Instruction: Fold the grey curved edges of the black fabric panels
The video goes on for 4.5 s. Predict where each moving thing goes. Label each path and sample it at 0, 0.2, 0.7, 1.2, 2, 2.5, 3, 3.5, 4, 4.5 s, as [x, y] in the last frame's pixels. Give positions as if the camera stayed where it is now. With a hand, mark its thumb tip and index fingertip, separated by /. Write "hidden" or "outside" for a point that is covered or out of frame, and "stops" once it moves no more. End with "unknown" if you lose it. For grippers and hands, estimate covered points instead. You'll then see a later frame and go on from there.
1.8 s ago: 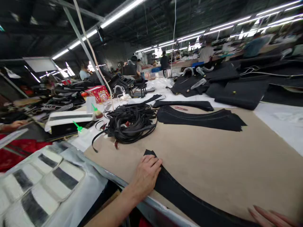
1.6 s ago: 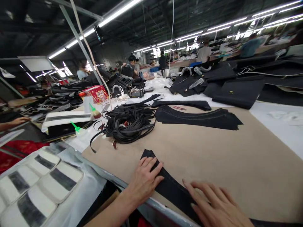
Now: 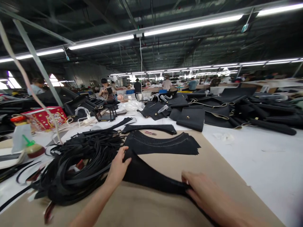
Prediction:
curved black fabric panel with folded edge: [159, 182] [154, 148] [161, 145] stops
left hand: [130, 158]/[129, 149] [131, 144]/[130, 137] unknown
right hand: [193, 189]/[187, 189] [177, 150]/[174, 150] [226, 193]/[216, 180] unknown

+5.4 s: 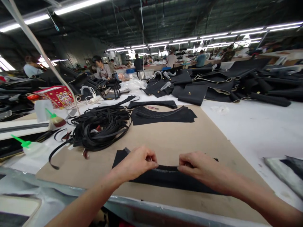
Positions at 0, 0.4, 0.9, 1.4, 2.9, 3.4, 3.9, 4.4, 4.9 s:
thin black strip: [167, 168] [166, 174] [164, 172] [163, 171] [160, 169] [160, 170] stops
left hand: [157, 166]/[156, 169] [155, 172]/[157, 173] [155, 169]/[155, 170] [154, 168]/[155, 170] [158, 183]/[177, 173] [168, 183]/[182, 173] [174, 182]/[189, 174] [175, 180]/[188, 173] [178, 180]/[188, 172]
right hand: [181, 166]/[188, 175] [178, 172]/[180, 179] [175, 169]/[177, 177] [174, 168]/[177, 176] [192, 167]/[195, 170] [191, 167]/[199, 166] [205, 161]/[208, 162] [204, 160]/[208, 160] [208, 161]/[207, 158]

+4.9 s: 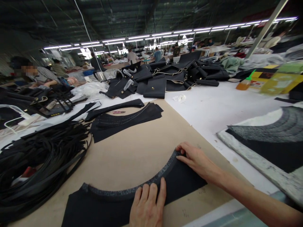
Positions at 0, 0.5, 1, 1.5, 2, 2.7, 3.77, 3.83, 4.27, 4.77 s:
thin black strip: [134, 195] [135, 196] [135, 195] [135, 195] [135, 195] [134, 195] [140, 192] [139, 191] [134, 185] [145, 185]
left hand: [155, 195]/[163, 179] [156, 196]/[164, 180] [156, 197]/[164, 181] [157, 197]/[164, 180] [157, 197]/[165, 180] [158, 198]/[165, 180] [160, 189]/[164, 180] unknown

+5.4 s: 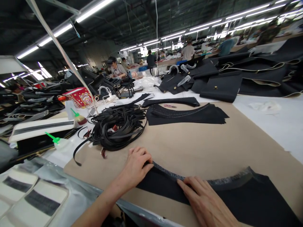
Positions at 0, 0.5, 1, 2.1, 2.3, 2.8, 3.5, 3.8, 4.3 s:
left hand: [151, 164]/[151, 166] [148, 161]/[149, 162] [149, 161]/[148, 158] [143, 156]/[143, 151] [143, 155]/[145, 155] [140, 156]/[145, 151] [141, 157]/[145, 156] [142, 156]/[145, 159] [139, 156]/[146, 160]

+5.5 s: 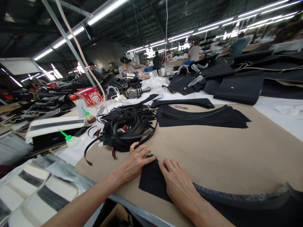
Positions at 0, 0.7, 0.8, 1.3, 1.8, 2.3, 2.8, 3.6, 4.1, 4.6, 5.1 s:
curved black fabric panel with grey edge: [206, 203] [211, 205] [213, 207] [216, 208] [215, 207] [219, 210] [220, 210] [220, 211] [222, 211] [221, 212] [220, 212]
left hand: [146, 158]/[156, 159] [160, 169]/[167, 162] [159, 169]/[167, 164] [162, 170]/[173, 174] [164, 172]/[175, 176] [164, 180]/[180, 178] [169, 179]/[181, 175] [165, 182]/[177, 174] [178, 187]/[186, 181] [186, 187]/[195, 191] [180, 200]/[197, 191]
right hand: [169, 174]/[158, 165] [169, 173]/[163, 166] [170, 174]/[166, 168] [178, 178]/[175, 177] [184, 183]/[178, 183] [192, 188]/[186, 190] [197, 191]/[191, 194] [197, 191]/[193, 197] [198, 190]/[191, 194] [199, 192]/[197, 196] [211, 199]/[211, 207]

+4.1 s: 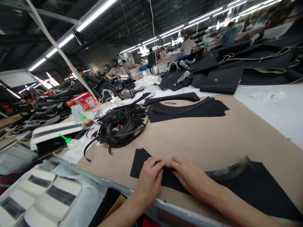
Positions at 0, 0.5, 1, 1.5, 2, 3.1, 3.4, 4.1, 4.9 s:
curved black fabric panel with grey edge: [191, 182] [192, 184] [191, 184] [191, 187] [192, 188] [192, 197] [192, 196] [193, 200] [191, 198]
left hand: [159, 169]/[166, 163] [165, 169]/[173, 171] [160, 179]/[174, 170] [164, 178]/[178, 173] [178, 188]/[189, 177] [187, 186]/[199, 189] [189, 195]/[199, 189] [199, 209]/[207, 195] [203, 198]/[212, 199]
right hand: [174, 170]/[170, 173] [176, 171]/[174, 174] [183, 174]/[183, 180] [195, 178]/[195, 185] [195, 180]/[194, 186] [206, 189]/[206, 195] [210, 193]/[213, 201] [212, 196]/[213, 203] [220, 200]/[218, 206]

